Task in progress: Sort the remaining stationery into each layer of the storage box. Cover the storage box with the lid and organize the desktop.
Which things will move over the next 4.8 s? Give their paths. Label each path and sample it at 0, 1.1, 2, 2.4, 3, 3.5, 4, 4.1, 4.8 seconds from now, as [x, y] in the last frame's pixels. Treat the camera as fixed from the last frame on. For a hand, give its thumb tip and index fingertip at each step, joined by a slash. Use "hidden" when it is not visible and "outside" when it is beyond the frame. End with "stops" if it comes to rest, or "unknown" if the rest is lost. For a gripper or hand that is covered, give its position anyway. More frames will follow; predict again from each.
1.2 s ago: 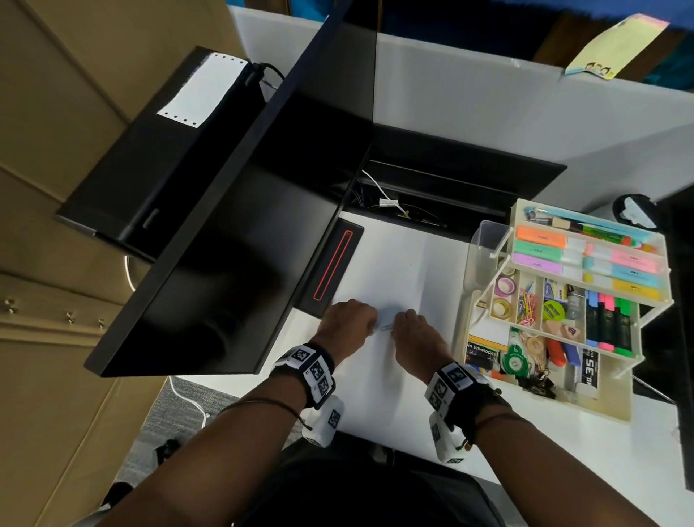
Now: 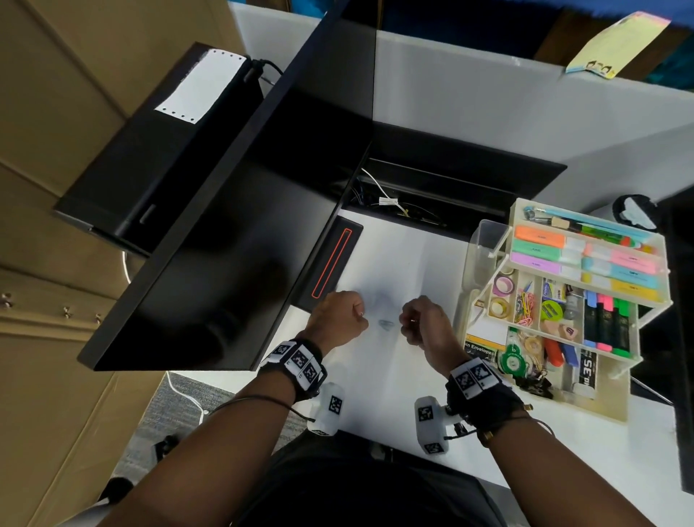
left hand: [360, 322]/[359, 320] [356, 315]/[360, 317] [524, 307]/[527, 305] [423, 288]/[433, 282] [398, 320]/[389, 320] [404, 320]/[405, 325] [550, 295]/[551, 305] [545, 295]/[541, 309] [465, 231]/[469, 241]
right hand: [414, 309]/[409, 317] [391, 327]/[398, 329] [537, 313]/[535, 325] [534, 304]/[524, 304] [528, 319]/[520, 318] [527, 331]/[521, 330] [595, 321]/[587, 325] [606, 318]/[600, 322] [672, 283]/[682, 273]

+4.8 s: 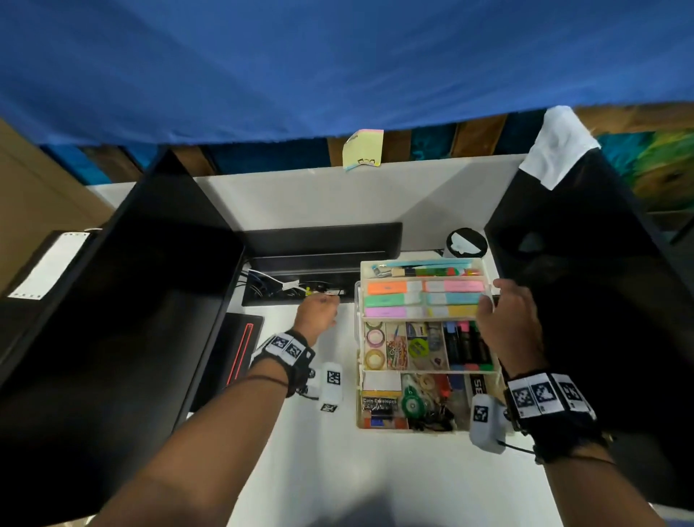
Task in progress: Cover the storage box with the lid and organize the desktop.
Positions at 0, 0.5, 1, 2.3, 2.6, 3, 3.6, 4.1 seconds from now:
clear tiered storage box with hinged lid: [425, 342] [426, 342] [424, 347] [406, 349] [399, 339] [394, 343] [377, 309] [378, 312]
left hand: [334, 300]/[339, 307] [359, 304]/[356, 302] [347, 288]/[346, 288] [343, 360]/[353, 318] [337, 366]/[340, 318] [341, 380]/[336, 346] [349, 347]/[310, 318] [387, 350]/[386, 355]
right hand: [485, 298]/[493, 287] [493, 305]/[490, 302] [498, 334]/[497, 332] [463, 367]/[469, 367] [466, 350]/[466, 361] [458, 337]/[454, 340] [427, 304]/[437, 309] [428, 305]/[438, 311]

